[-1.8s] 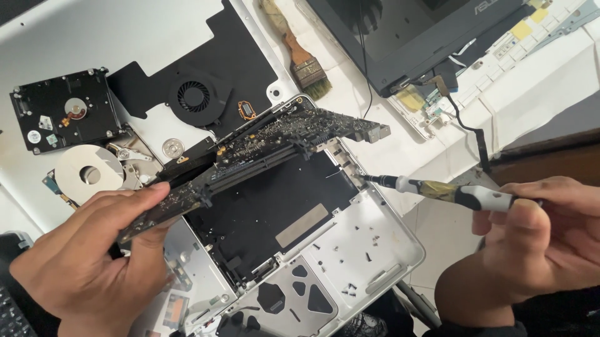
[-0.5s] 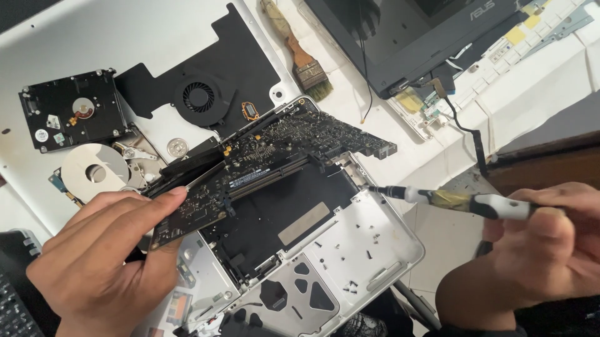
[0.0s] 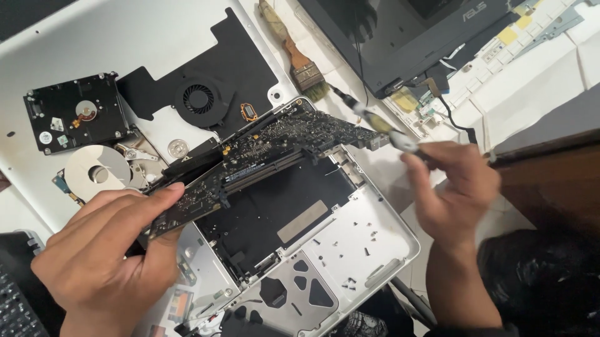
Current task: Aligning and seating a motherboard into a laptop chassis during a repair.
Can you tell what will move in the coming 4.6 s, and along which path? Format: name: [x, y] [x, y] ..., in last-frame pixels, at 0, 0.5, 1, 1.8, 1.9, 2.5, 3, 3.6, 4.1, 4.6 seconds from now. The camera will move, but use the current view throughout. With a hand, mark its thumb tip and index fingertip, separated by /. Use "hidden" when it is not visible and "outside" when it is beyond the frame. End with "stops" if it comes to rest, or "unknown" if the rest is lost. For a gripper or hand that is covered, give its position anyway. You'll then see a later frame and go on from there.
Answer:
white and black screwdriver with yellow tape: [379, 123] [353, 112] stops
left hand: [160, 215]/[170, 181] [141, 214]/[164, 182] [162, 203]/[169, 185] [169, 202]/[170, 186] [165, 202]/[170, 186] [165, 212]/[169, 185] [168, 231]/[169, 179] [168, 243]/[167, 187] [168, 244]/[166, 188] [163, 246]/[168, 189]
right hand: [409, 155]/[424, 149] [353, 179]/[352, 177] [368, 169]/[362, 174] [352, 239]/[356, 239] [352, 237]/[352, 237] [343, 226]/[345, 169] [341, 237]/[337, 198] [318, 268]/[316, 193] [317, 270]/[317, 214] [299, 275]/[324, 207]

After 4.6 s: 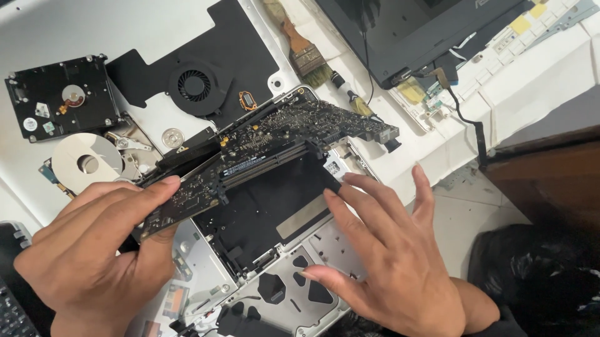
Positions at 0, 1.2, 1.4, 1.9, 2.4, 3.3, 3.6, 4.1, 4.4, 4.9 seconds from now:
left hand: [158, 238]/[163, 179] [155, 206]/[163, 174] [152, 226]/[168, 170] [139, 213]/[162, 173] [156, 214]/[165, 172] [156, 214]/[163, 170] [153, 215]/[166, 166] [147, 212]/[163, 169] [134, 212]/[164, 174] [132, 211]/[163, 173]
right hand: [301, 270]/[327, 201] [369, 198]/[345, 169] [367, 196]/[340, 179] [351, 197]/[334, 185] [343, 190]/[334, 189] [347, 184]/[336, 169] [350, 189]/[337, 174] [349, 180]/[334, 173] [346, 180]/[329, 172] [346, 185]/[336, 182]

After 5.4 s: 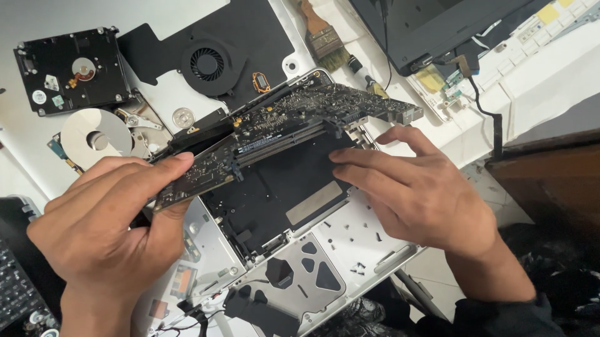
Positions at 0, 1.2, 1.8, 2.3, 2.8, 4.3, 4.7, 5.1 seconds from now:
black laptop motherboard: [278, 127] [276, 125] [278, 124] [279, 122] [278, 120] [282, 163] [278, 153] [264, 139]
left hand: [158, 181]/[177, 157] [156, 165]/[175, 155] [160, 167]/[177, 155] [168, 167]/[177, 155] [158, 174]/[177, 158] [224, 244]/[228, 209] [203, 224]/[217, 194] [164, 191]/[194, 181]
right hand: [355, 182]/[340, 176] [353, 178]/[350, 178] [363, 181]/[354, 182] [364, 175]/[360, 185] [355, 198]/[348, 187] [373, 188]/[379, 171] [397, 162]/[408, 152] [396, 107]/[421, 97]

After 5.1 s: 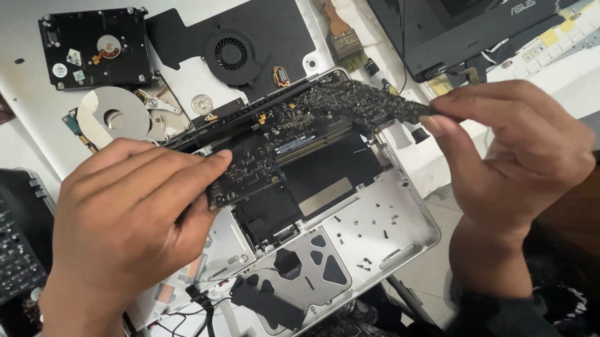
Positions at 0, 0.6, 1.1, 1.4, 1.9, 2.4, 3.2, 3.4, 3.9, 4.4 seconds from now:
black laptop motherboard: [295, 128] [293, 115] [297, 114] [295, 114] [294, 114] [286, 117] [281, 122] stops
left hand: [190, 173]/[222, 165] [194, 157]/[206, 145] [201, 161]/[208, 149] [198, 162]/[206, 149] [198, 162]/[205, 148] [209, 167]/[209, 148] [199, 165]/[207, 147] [190, 168]/[209, 148] [214, 168]/[210, 149] [215, 167]/[210, 149]
right hand: [423, 108]/[447, 101] [372, 170]/[356, 152] [330, 185]/[336, 129] [328, 178]/[339, 123] [318, 184]/[336, 133] [289, 248]/[276, 162] [279, 285]/[235, 183] [287, 292]/[229, 180] [321, 309]/[242, 219] [335, 278]/[279, 204]

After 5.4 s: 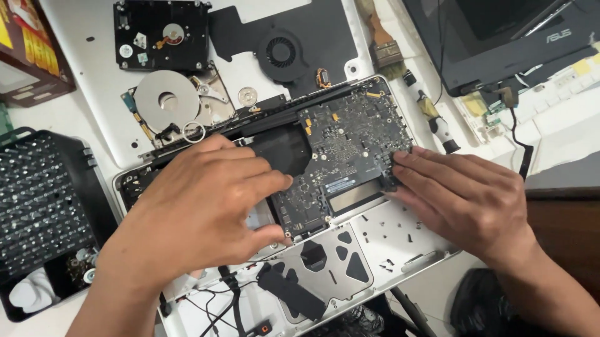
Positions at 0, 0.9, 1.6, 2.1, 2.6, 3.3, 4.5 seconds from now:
black laptop motherboard: [339, 154] [350, 146] [348, 158] stops
left hand: [289, 244]/[290, 185] [299, 261]/[292, 188] [291, 255]/[290, 191] [288, 260]/[286, 191] [293, 255]/[289, 193] [292, 254]/[293, 187] [298, 254]/[302, 188]
right hand: [391, 189]/[396, 176] [402, 198]/[424, 173] [418, 199]/[428, 176] [429, 197]/[430, 177] [416, 204]/[430, 182] [415, 197]/[429, 179] [420, 195]/[431, 189]

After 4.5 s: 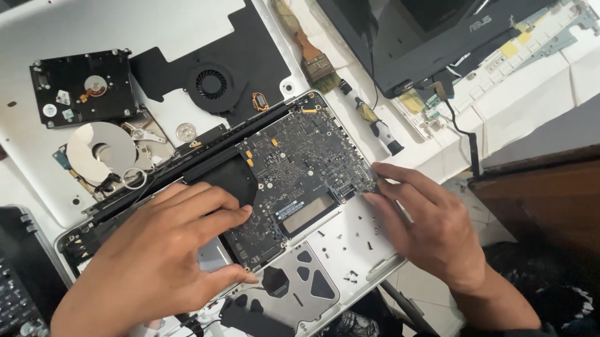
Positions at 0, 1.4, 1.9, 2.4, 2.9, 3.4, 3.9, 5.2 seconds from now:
black laptop motherboard: [291, 176] [285, 170] [290, 174] [285, 176] [289, 173] [290, 175] [287, 178] [330, 142]
left hand: [253, 283]/[250, 214] [257, 274]/[254, 211] [249, 269]/[249, 215] [259, 267]/[259, 211] [265, 261]/[270, 213] [269, 256]/[273, 212] [267, 276]/[272, 214] [372, 190]/[384, 183]
right hand: [366, 202]/[376, 194] [362, 196]/[357, 179] [366, 196]/[360, 184] [365, 197]/[362, 183] [374, 206]/[371, 188] [361, 202]/[355, 188] [360, 199]/[372, 164] [405, 213]/[396, 194]

